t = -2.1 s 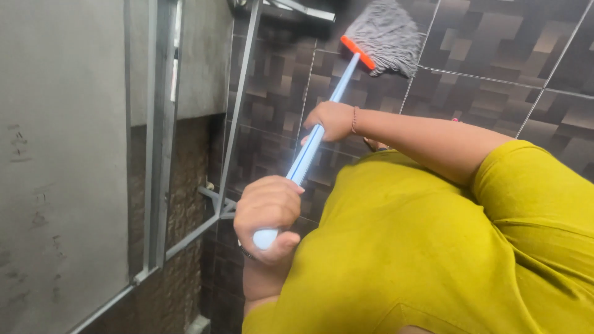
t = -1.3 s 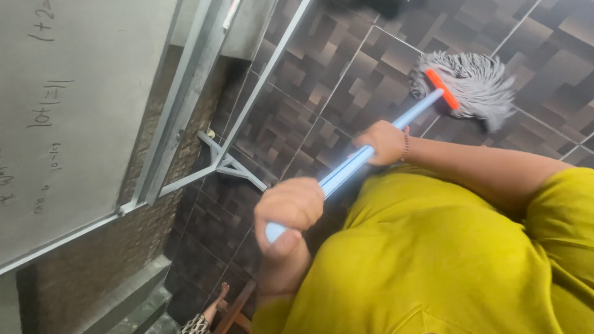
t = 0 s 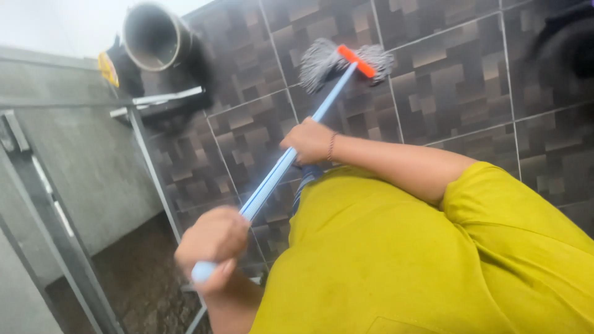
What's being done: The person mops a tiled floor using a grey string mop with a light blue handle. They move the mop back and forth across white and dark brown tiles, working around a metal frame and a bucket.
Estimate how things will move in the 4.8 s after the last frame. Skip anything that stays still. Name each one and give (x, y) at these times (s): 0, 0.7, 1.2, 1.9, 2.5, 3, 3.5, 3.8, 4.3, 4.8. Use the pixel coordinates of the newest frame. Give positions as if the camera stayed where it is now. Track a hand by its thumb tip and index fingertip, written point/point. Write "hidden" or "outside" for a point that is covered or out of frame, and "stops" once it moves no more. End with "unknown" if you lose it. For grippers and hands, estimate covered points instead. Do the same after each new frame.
grey string mop with light blue handle: (320, 113) (345, 101) (184, 193) (261, 49) outside (318, 110) (285, 164) (386, 150) (526, 139) (462, 130)
left hand: (237, 259)/(239, 258) (249, 201)/(258, 208) outside (190, 166)/(197, 175) (290, 28)/(283, 51) (186, 184)/(189, 195) (153, 265)/(138, 281) (275, 252)/(267, 251) (455, 205)/(468, 133) (350, 189)/(344, 124)
right hand: (287, 161)/(296, 156) (300, 129)/(312, 124) (198, 223)/(201, 223) (240, 104)/(258, 103) (349, 25)/(353, 31) (272, 124)/(280, 129) (238, 189)/(243, 192) (309, 159)/(325, 165) (480, 136)/(486, 140) (402, 134)/(402, 132)

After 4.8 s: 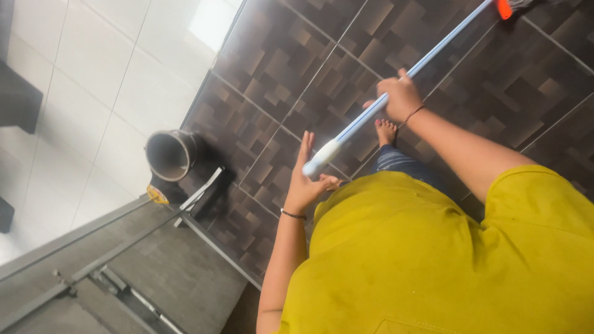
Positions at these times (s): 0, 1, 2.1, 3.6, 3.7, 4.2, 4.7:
grey string mop with light blue handle: (420, 66) (239, 231) (357, 78) (235, 296) (224, 309) outside (246, 267)
left hand: (344, 181)/(307, 133) outside (309, 175)/(311, 185) outside outside outside outside
right hand: (383, 100)/(381, 99) (262, 255)/(269, 246) (346, 97)/(363, 95) (277, 280)/(283, 274) (266, 294)/(274, 283) (254, 328)/(256, 311) (288, 258)/(284, 256)

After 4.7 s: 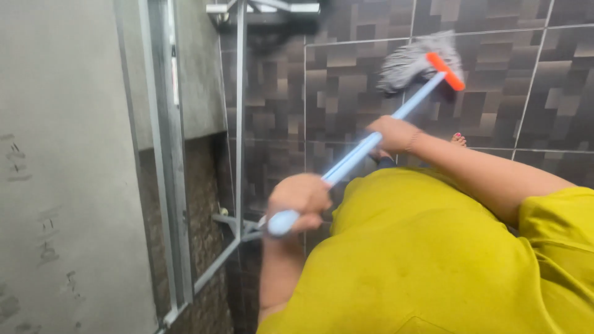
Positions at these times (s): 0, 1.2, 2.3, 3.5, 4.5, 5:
grey string mop with light blue handle: (402, 112) outside outside outside outside outside
left hand: (325, 225)/(317, 222) outside outside outside outside outside
right hand: (381, 150)/(373, 145) (523, 102)/(520, 111) (548, 53)/(556, 53) outside (459, 19)/(463, 14) outside

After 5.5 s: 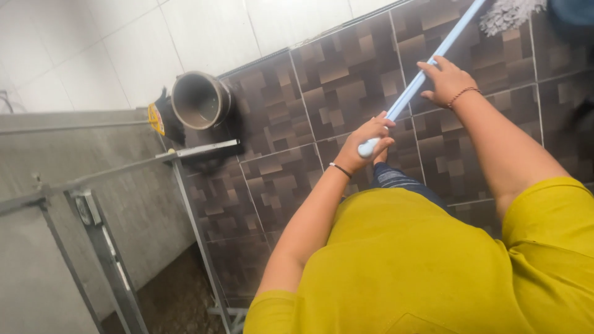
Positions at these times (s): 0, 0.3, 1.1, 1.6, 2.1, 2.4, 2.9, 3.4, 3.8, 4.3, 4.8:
grey string mop with light blue handle: (434, 59) (388, 93) (221, 190) (357, 158) (365, 181) (259, 221) (211, 265) (200, 292) (174, 306) (217, 275) (344, 234)
left hand: (394, 141)/(388, 141) (316, 194)/(315, 196) (204, 328)/(207, 322) (286, 269)/(293, 269) (301, 262)/(305, 261) outside outside outside outside outside outside
right hand: (423, 95)/(420, 64) (380, 115)/(368, 99) (250, 192)/(238, 190) (365, 157)/(356, 149) (380, 172)/(367, 165) (280, 211)/(284, 199) (255, 251)/(250, 244) (249, 276)/(246, 271) (210, 281)/(209, 274) (255, 264)/(248, 259) (345, 197)/(356, 195)

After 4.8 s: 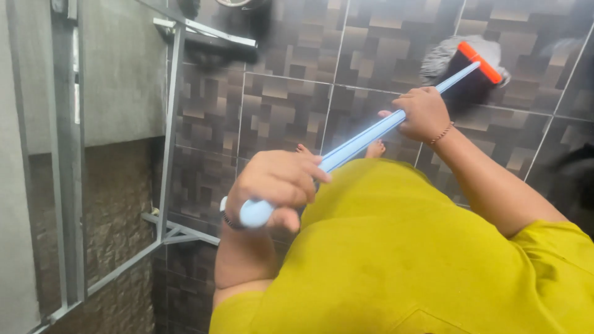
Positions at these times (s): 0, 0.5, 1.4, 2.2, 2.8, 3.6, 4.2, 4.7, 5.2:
grey string mop with light blue handle: (408, 110) (388, 98) (279, 6) (501, 100) (285, 113) (172, 141) (265, 149) (134, 182) (207, 184)
left hand: (300, 234)/(298, 213) (314, 184)/(306, 188) (232, 114)/(225, 120) (420, 136)/(407, 140) (167, 211)/(168, 219) (52, 282)/(73, 279) (143, 213)/(150, 219) (35, 304)/(70, 300) (184, 324)/(181, 319)
right hand: (386, 110)/(395, 115) (349, 119)/(355, 114) (289, 52)/(277, 43) (454, 118)/(453, 114) (281, 146)/(278, 132) (216, 165)/(210, 158) (300, 165)/(296, 154) (185, 193)/(195, 184) (248, 182)/(232, 178)

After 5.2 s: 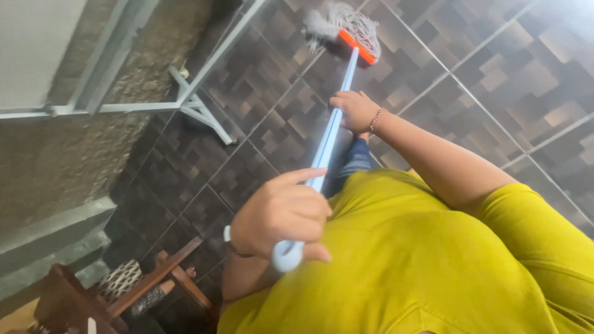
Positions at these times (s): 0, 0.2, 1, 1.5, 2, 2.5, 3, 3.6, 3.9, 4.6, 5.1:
grey string mop with light blue handle: (341, 100) (440, 146) (540, 205) (357, 84) (284, 63) (412, 160) (576, 226) (443, 123) (320, 56) (375, 102) (575, 248)
left hand: (337, 259)/(307, 241) (377, 327)/(347, 291) (466, 247)/(450, 237) (270, 198)/(258, 190) (279, 185)/(264, 182) (326, 266)/(311, 251) (486, 246)/(474, 238) (352, 173)/(337, 170) (251, 170)/(241, 170) (333, 253)/(303, 238) outside/(465, 308)
right hand: (339, 119)/(328, 103) (396, 155)/(391, 140) (486, 184)/(490, 182) (331, 100)/(339, 95) (301, 87)/(285, 73) (394, 160)/(391, 146) (512, 214)/(522, 201) (402, 123)/(412, 125) (298, 79)/(309, 70) (335, 119)/(328, 111) (469, 194)/(476, 190)

